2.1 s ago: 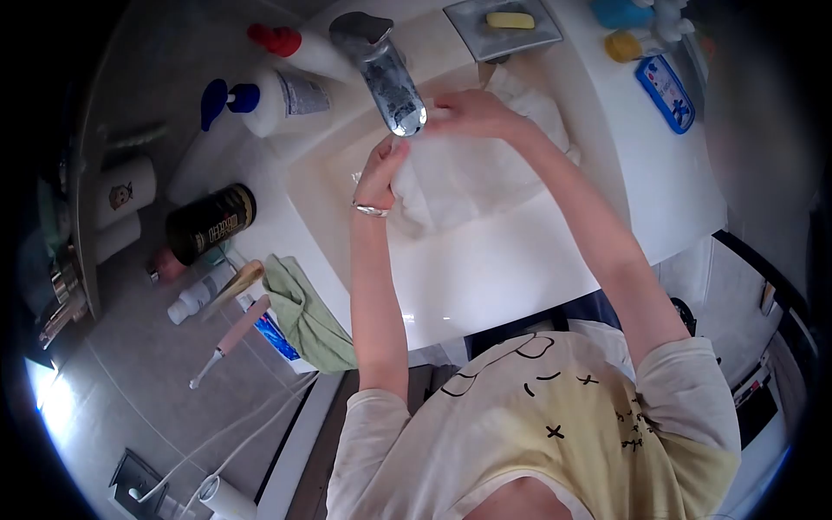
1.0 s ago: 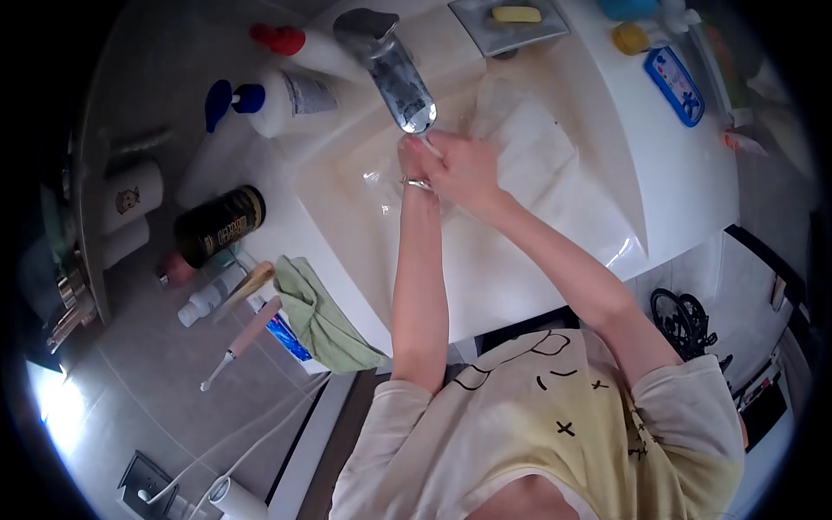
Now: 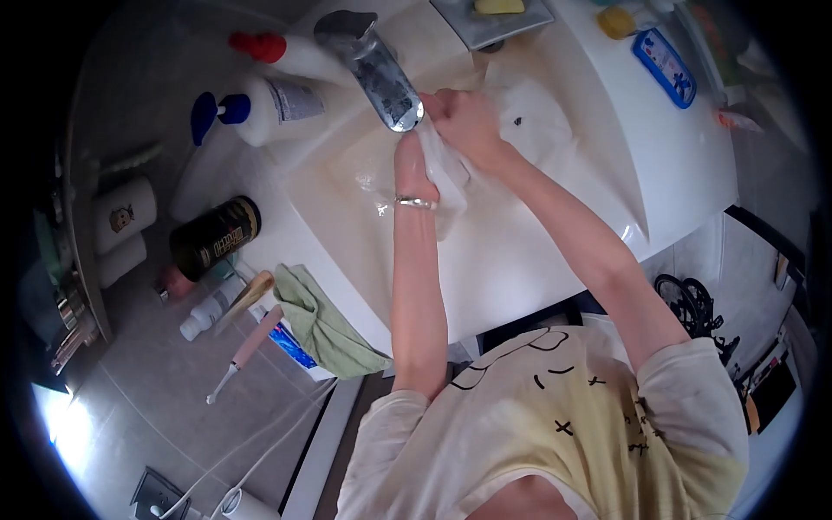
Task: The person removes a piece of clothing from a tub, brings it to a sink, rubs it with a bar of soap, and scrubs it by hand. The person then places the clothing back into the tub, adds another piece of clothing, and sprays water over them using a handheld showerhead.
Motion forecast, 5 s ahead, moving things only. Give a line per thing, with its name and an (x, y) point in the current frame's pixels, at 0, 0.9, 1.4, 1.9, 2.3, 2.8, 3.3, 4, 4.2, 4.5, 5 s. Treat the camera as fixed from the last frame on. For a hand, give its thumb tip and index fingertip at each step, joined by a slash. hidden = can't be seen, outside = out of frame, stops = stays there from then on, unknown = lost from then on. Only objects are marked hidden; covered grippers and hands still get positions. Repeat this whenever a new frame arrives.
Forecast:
white garment: (501, 149) (469, 157) (479, 156) (480, 183) (489, 230) (449, 189) (456, 188) (483, 233) (479, 231) (505, 292) (466, 273)
left hand: (416, 120)/(429, 117) (407, 141)/(414, 144) (454, 217)/(449, 203) (385, 222)/(362, 211) (328, 280)/(287, 268) (399, 234)/(387, 221) (425, 247)/(406, 237) (442, 306)/(442, 276) (445, 295)/(450, 277) (482, 308)/(481, 316) (431, 285)/(445, 268)
right hand: (418, 118)/(431, 123) (464, 113)/(488, 125) (508, 180)/(515, 168) (594, 139)/(610, 126) (677, 124)/(697, 116) (444, 117)/(417, 77) (527, 136)/(525, 106) (538, 267)/(535, 228) (542, 239)/(534, 222) (530, 279)/(509, 287) (522, 259)/(478, 247)

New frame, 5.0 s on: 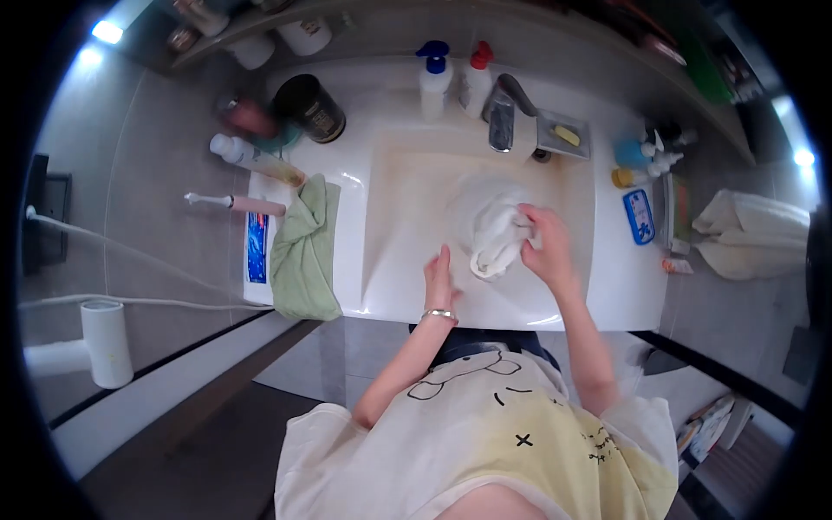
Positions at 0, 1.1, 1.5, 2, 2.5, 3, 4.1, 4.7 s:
white garment: (498, 227) (503, 268) (495, 290) (491, 274) (472, 263) (477, 260) (242, 473) (195, 451)
left hand: (448, 243)/(447, 253) (472, 319)/(469, 298) (506, 300)/(498, 277) (469, 285)/(482, 255) (453, 262)/(456, 258) (454, 278)/(483, 267) (244, 487)/(239, 470) (195, 460)/(192, 448)
right hand: (529, 239)/(522, 208) (548, 228)/(512, 218) (529, 275)/(501, 236) (503, 248)/(512, 237) (495, 314)/(498, 294) (482, 339)/(482, 322) (261, 452)/(264, 451) (166, 398)/(169, 397)

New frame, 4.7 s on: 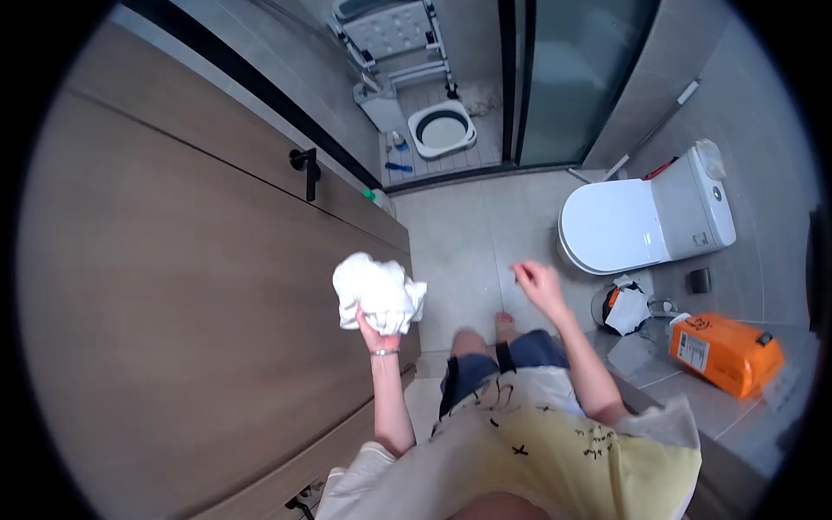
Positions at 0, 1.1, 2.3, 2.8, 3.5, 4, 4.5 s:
white garment: (378, 294) (434, 110) (441, 131) (441, 131) (444, 134) (440, 132) (437, 118)
left hand: (359, 300)/(376, 280) (427, 109)/(424, 115) (445, 139)/(436, 125) (446, 145)/(440, 133) (442, 149)/(440, 137) (440, 131)/(439, 136) (432, 121)/(438, 122)
right hand: (520, 265)/(518, 267) (446, 101)/(451, 105) (440, 123)/(445, 118) (434, 129)/(437, 127) (437, 130)/(439, 130) (441, 119)/(445, 121) (426, 123)/(428, 123)

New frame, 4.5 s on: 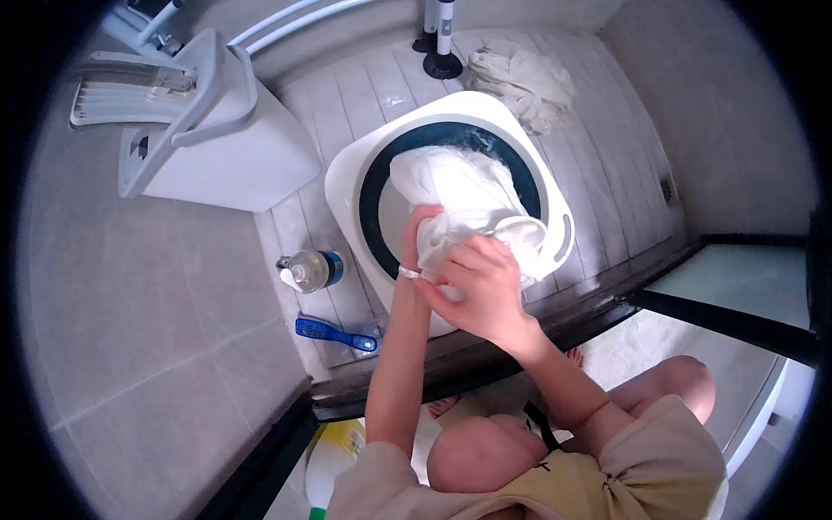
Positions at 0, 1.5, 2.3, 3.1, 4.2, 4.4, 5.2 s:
white garment: (468, 214) (457, 211) (453, 219) (434, 176) (450, 267) (448, 278) (491, 286)
white and teal collapsible tub: (449, 211) (449, 211) (449, 211) (449, 211) (449, 211) (449, 211) (473, 213)
left hand: (431, 208)/(452, 210) (482, 258)/(435, 216) (478, 254)/(438, 219) (461, 183)/(430, 152) (429, 247)/(413, 235) (457, 255)/(409, 242) (413, 275)/(404, 260)
right hand: (433, 277)/(449, 281) (417, 165)/(435, 148) (425, 175)/(436, 164) (574, 127)/(549, 86) (555, 241)/(505, 222) (523, 274)/(491, 230) (554, 258)/(536, 255)

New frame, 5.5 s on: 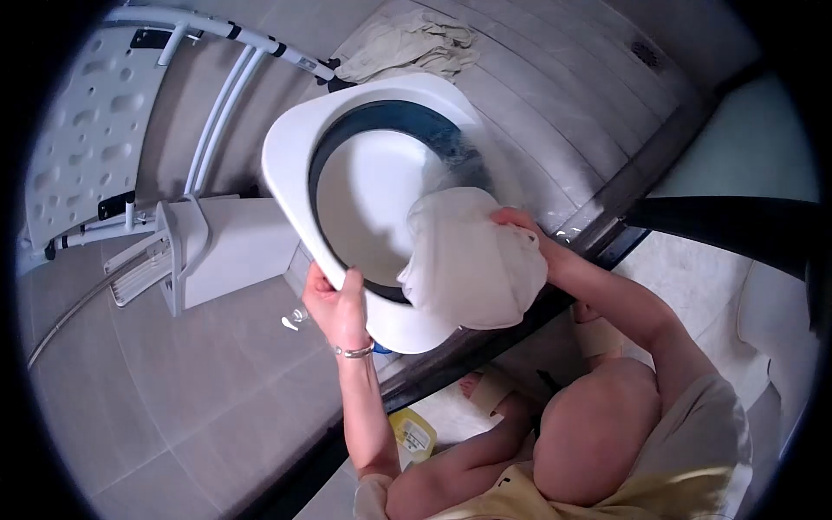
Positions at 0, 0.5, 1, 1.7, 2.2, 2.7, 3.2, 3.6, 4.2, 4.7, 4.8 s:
white garment: (471, 260) (509, 248) (524, 273) (518, 224) (526, 178) (407, 210) (453, 207) stops
white and teal collapsible tub: (390, 205) (445, 131) (536, 130) (335, 166) (393, 227) (404, 218) (405, 218) (408, 216) (412, 225) (407, 216) (406, 217)
beige garment with straps: (408, 52) (408, 52) (408, 52) (408, 52) (408, 52) (408, 52) (394, 65) (383, 37) (332, 206) (396, 220) (396, 220)
left hand: (355, 269)/(345, 252) (441, 244)/(419, 252) (450, 259)/(439, 256) (316, 292)/(308, 289) (349, 301)/(343, 296) (364, 294)/(357, 288) stops
right hand: (496, 217)/(470, 223) (504, 220)/(478, 198) (520, 194)/(484, 194) (531, 176)/(492, 181) (547, 145)/(511, 144) (378, 187)/(371, 153) (399, 94)/(374, 41) (380, 36)/(396, 8) (307, 226)/(295, 171) (402, 89)/(401, 37) (394, 88)/(398, 28)

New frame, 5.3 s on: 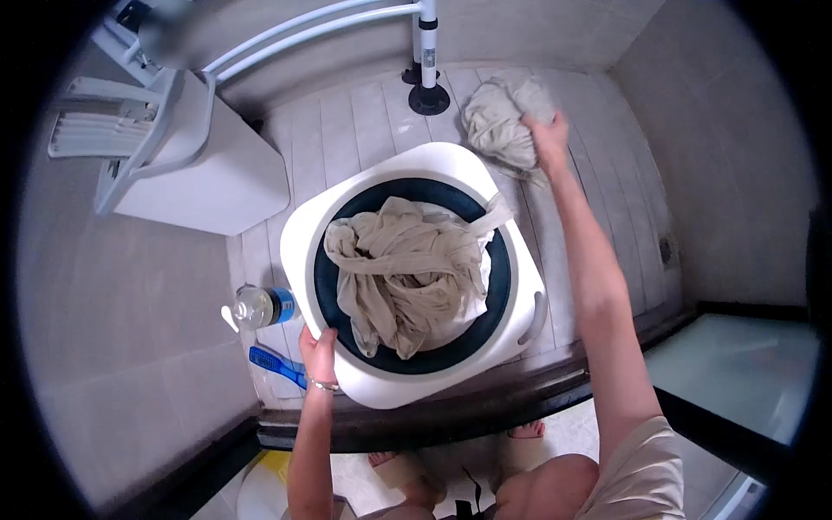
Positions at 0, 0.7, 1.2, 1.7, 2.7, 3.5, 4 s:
white and teal collapsible tub: (411, 276) (409, 303) (410, 293) (406, 297) (458, 251) (592, 154) (592, 154)
beige garment with straps: (402, 273) (402, 273) (481, 220) (503, 240) (503, 240) hidden hidden
crumpled beige garment: (507, 122) (420, 95) (413, 237) stops
left hand: (331, 331)/(329, 323) (333, 329)/(329, 313) (332, 328)/(329, 314) (333, 329)/(329, 315) (354, 286)/(349, 272) (492, 228)/(463, 216) unknown
right hand: (523, 121)/(543, 108) (629, 214)/(637, 75) (512, 211)/(515, 208) (423, 179)/(431, 158) (553, 240)/(561, 236) (640, 246)/(661, 223) unknown

